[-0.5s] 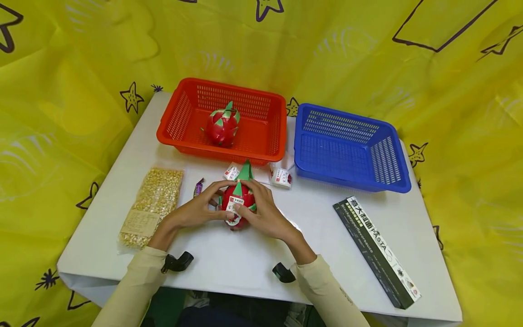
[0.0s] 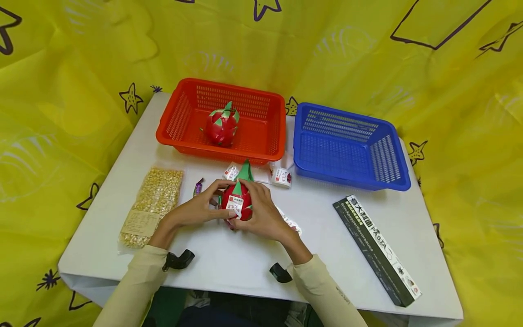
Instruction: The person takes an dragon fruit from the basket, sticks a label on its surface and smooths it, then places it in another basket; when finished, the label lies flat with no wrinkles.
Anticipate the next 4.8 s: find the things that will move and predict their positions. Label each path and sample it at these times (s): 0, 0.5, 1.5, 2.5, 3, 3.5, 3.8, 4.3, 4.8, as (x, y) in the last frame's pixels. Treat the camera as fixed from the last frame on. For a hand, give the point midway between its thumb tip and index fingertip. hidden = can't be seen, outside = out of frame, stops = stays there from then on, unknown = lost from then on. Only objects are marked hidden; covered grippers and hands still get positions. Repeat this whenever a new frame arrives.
red dragon fruit with green tips: (237, 200) (239, 200) (240, 207) (268, 206) (328, 182) (336, 139) (325, 142) (319, 149) (319, 149)
white dragon fruit sticker label: (235, 207) (236, 205) (234, 210) (267, 215) (331, 190) (337, 141) (324, 147) (317, 155) (317, 154)
left hand: (237, 198) (243, 192) (237, 198) (256, 171) (304, 148) (312, 139) (306, 137) stops
right hand: (238, 201) (237, 199) (236, 204) (260, 205) (320, 177) (331, 133) (320, 141) (313, 149) (313, 145)

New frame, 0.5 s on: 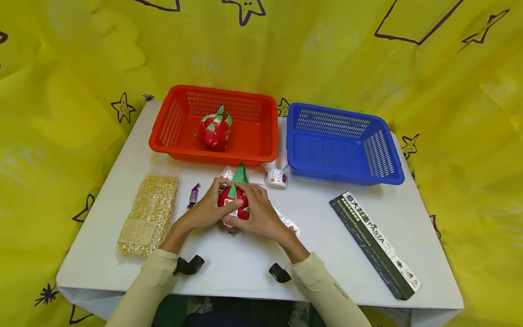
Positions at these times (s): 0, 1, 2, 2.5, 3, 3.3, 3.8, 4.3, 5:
red dragon fruit with green tips: (234, 203) (235, 210) (263, 207) (319, 180) (326, 137) (316, 141) (311, 148) stops
white dragon fruit sticker label: (231, 208) (230, 213) (262, 216) (323, 188) (328, 140) (316, 146) (310, 154) (310, 153) (311, 157)
left hand: (238, 194) (232, 201) (250, 173) (296, 148) (304, 139) (298, 137) stops
right hand: (232, 202) (232, 206) (255, 206) (312, 176) (322, 132) (312, 140) (306, 148) (305, 145) (316, 141)

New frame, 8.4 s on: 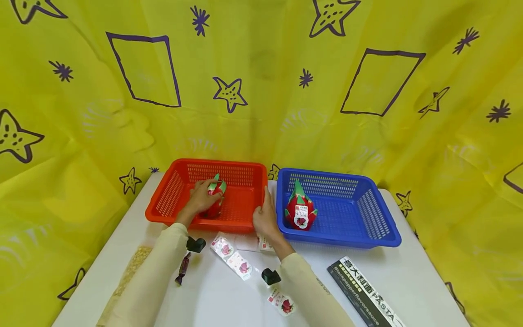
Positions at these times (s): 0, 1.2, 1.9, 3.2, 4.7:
red dragon fruit with green tips: (212, 198) (210, 188) (216, 266) (233, 263) (233, 261)
white dragon fruit sticker label: (283, 303) (283, 303) (283, 303) (283, 303) (272, 284)
left hand: (222, 188) (222, 176) (232, 247) (245, 243) (239, 242)
right hand: (266, 196) (265, 197) (266, 195) (252, 198) (283, 281)

